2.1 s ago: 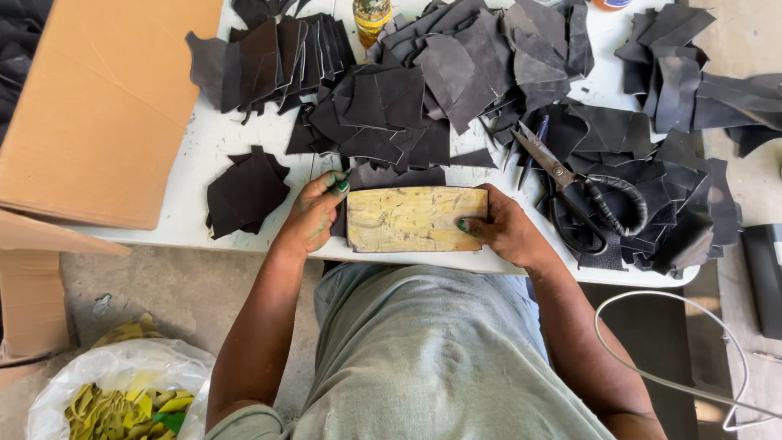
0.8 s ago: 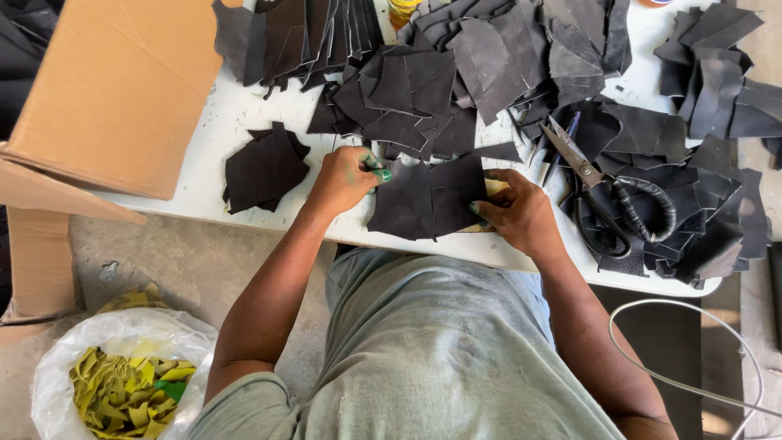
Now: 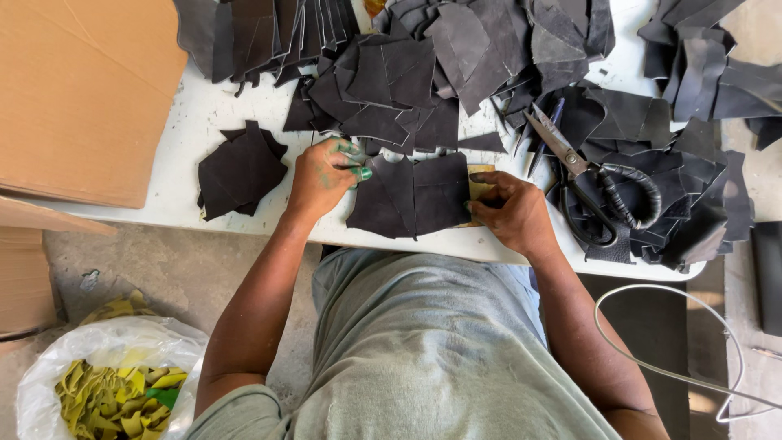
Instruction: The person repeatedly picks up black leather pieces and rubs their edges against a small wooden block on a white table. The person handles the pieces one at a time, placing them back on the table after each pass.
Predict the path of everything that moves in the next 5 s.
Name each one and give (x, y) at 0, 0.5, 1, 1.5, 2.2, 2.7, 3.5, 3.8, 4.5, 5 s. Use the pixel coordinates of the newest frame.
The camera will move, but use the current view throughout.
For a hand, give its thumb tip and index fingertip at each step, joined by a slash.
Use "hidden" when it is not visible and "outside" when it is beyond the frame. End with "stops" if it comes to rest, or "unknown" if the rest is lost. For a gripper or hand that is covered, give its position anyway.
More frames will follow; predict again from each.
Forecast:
black leather patchwork panel: (411, 194) (409, 197) (412, 199) (409, 198) (408, 201) (406, 201) (392, 195) stops
black-handled scissors: (586, 172) (586, 172) (586, 172) (586, 172) (586, 172) (586, 172) (586, 172) (597, 185) (654, 128) (616, 85)
left hand: (366, 173)/(357, 155) (365, 175)/(356, 153) (368, 179)/(367, 153) (362, 188)/(362, 166) (360, 185)/(361, 161) (361, 185)/(363, 160) (446, 223)/(453, 203) (444, 227)/(453, 208) (453, 213)/(454, 197) (438, 219)/(451, 204)
right hand: (472, 206)/(478, 180) (467, 216)/(465, 182) (472, 214)/(477, 175) (470, 216)/(476, 182) (484, 240)/(474, 222) (483, 242)/(470, 226) (508, 251)/(501, 234) (581, 237)/(620, 191) (677, 183)/(686, 135) (534, 196)/(545, 194)

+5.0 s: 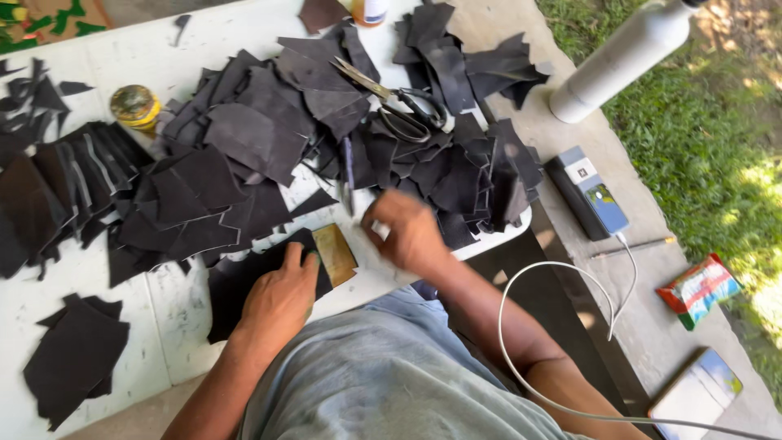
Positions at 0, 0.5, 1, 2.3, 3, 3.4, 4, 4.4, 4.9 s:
narrow black leather strip: hidden hidden hidden (351, 248) (343, 254) (333, 252) (340, 257) (334, 252) (335, 251)
left hand: (299, 285)/(305, 264) (298, 281)/(299, 258) (297, 283)/(312, 260) (288, 287)/(308, 261) (294, 284)/(310, 260) (299, 286)/(307, 261) (298, 283)/(291, 257) (302, 282)/(300, 262) (319, 284)/(309, 269)
right hand: (365, 225)/(371, 221) (429, 245)/(411, 233) (478, 173)/(481, 160) (350, 229)/(342, 209) (330, 231)/(323, 202) (363, 287)/(351, 273) (350, 301)/(351, 273) (352, 295)/(348, 267) (360, 297)/(350, 256)

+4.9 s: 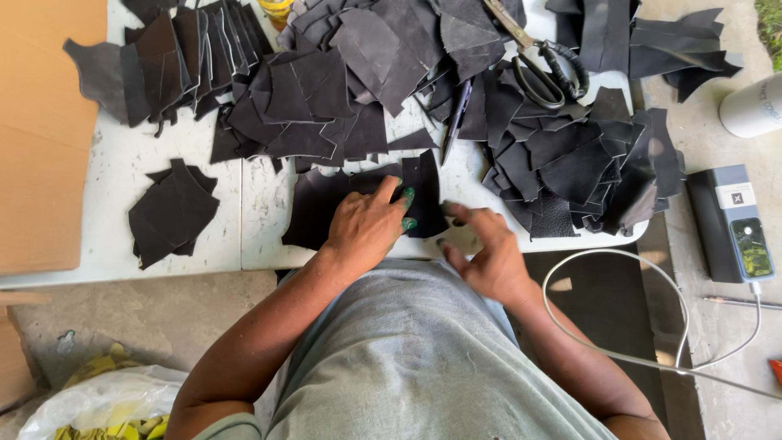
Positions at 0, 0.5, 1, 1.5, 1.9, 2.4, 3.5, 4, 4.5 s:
yellowish wooden block: (414, 207) (414, 207) (414, 207) (414, 207) (414, 207) (414, 207) (414, 207) (373, 193) (400, 191)
black leather patchwork panel: (332, 202) (332, 202) (355, 216) (372, 197) (350, 193) (135, 87) (92, 59) (99, 65) (119, 77)
narrow black leather strip: (424, 196) (424, 196) (421, 174) (427, 165) (409, 154) hidden hidden hidden hidden
left hand: (401, 224)/(396, 207) (399, 225)/(398, 202) (377, 183)/(376, 163) (374, 156)/(361, 137) (353, 177)/(331, 123) (112, 63)/(126, 29) (164, 92)/(163, 71) (189, 73)/(161, 52) (378, 73)/(357, 22)
right hand: (442, 248)/(446, 204) (465, 228)/(475, 198) (429, 231)/(414, 199) (437, 182)/(430, 157) (405, 171)/(403, 147) (500, 271)/(504, 204) (440, 196)/(445, 191) (416, 227)/(409, 186) (442, 221)/(437, 186)

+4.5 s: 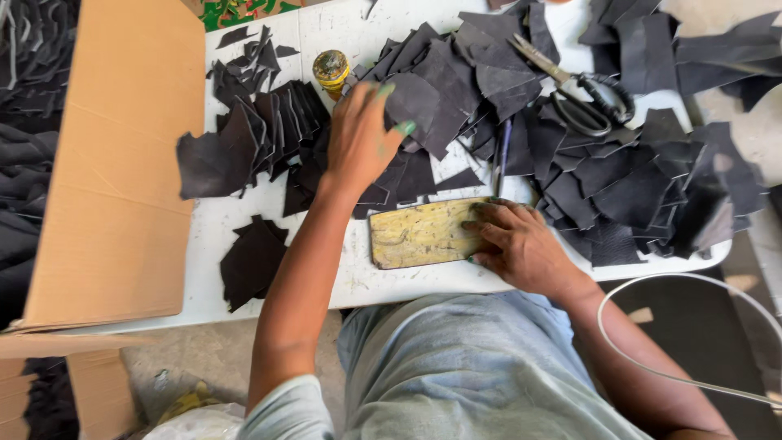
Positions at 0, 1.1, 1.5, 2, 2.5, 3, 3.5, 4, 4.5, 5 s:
yellowish wooden block: (434, 233) (387, 249) (387, 249) (387, 249) (451, 217) (460, 216) (530, 162) (462, 209) (440, 222) (460, 211)
dark gray leather patchwork panel: hidden (424, 202) (407, 211) (406, 215) (384, 214) (370, 214) (368, 215) (351, 202) (329, 191) (418, 244)
left hand: (406, 130)/(385, 90) (353, 205)/(362, 189) (356, 206)/(361, 203) (357, 210)/(364, 197) (333, 212)/(337, 199) (316, 215)/(321, 209) (315, 215)/(318, 211) (310, 209)/(305, 194) (284, 211)/(270, 203) (374, 237)/(361, 219)
right hand: (477, 259)/(469, 226) (456, 213)/(451, 198) (470, 191)/(441, 198) (475, 188)/(451, 188) (465, 235)/(457, 173) (476, 196)/(476, 181) (572, 181)/(565, 162) (463, 241)/(449, 235) (481, 201)/(494, 165) (469, 228)/(491, 187)

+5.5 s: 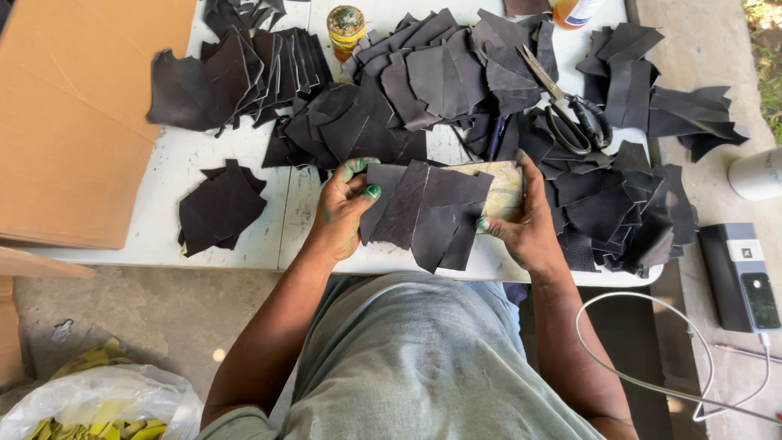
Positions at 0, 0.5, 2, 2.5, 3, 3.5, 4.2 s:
yellowish wooden block: (495, 192) (502, 195) (507, 188) (498, 204) (472, 230) stops
dark gray leather patchwork panel: (424, 213) (433, 221) (434, 201) (422, 204) (404, 228) (407, 213) (407, 213)
left hand: (377, 193)/(376, 166) (387, 187)/(391, 185) (390, 171)/(400, 155) (379, 188)/(381, 165) (371, 212)/(373, 193) (363, 212)/(365, 190) (423, 243)/(437, 224)
right hand: (477, 220)/(514, 160) (485, 227)/(521, 157) (488, 217)/(517, 158) (509, 206)/(501, 175) (470, 245)/(476, 208) (455, 269)/(453, 238) (474, 257)/(474, 233)

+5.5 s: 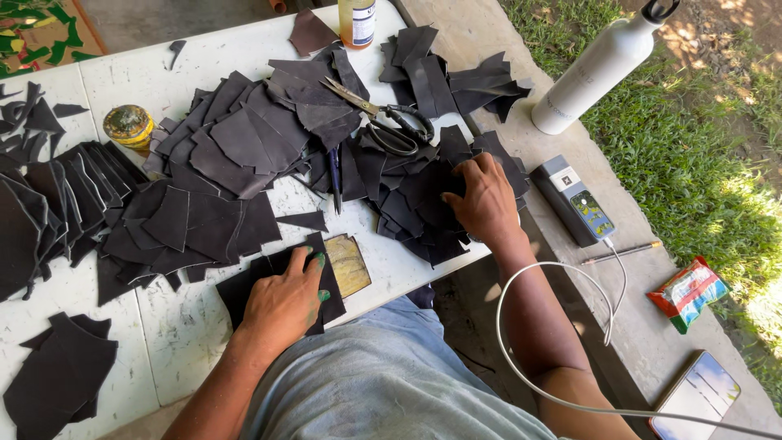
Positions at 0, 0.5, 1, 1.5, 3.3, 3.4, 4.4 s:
black-handled scissors: (379, 116) (379, 116) (382, 116) (471, 66) (464, 97) stops
left hand: (321, 294)/(315, 258) (319, 296)/(312, 259) (317, 300)/(313, 261) (317, 303)/(312, 262) (305, 304)/(311, 265) (307, 301)/(324, 264) (315, 299)/(323, 264)
right hand: (445, 199)/(456, 173) (545, 149)/(545, 137) (401, 151)/(402, 116) (487, 94)/(487, 59) unknown

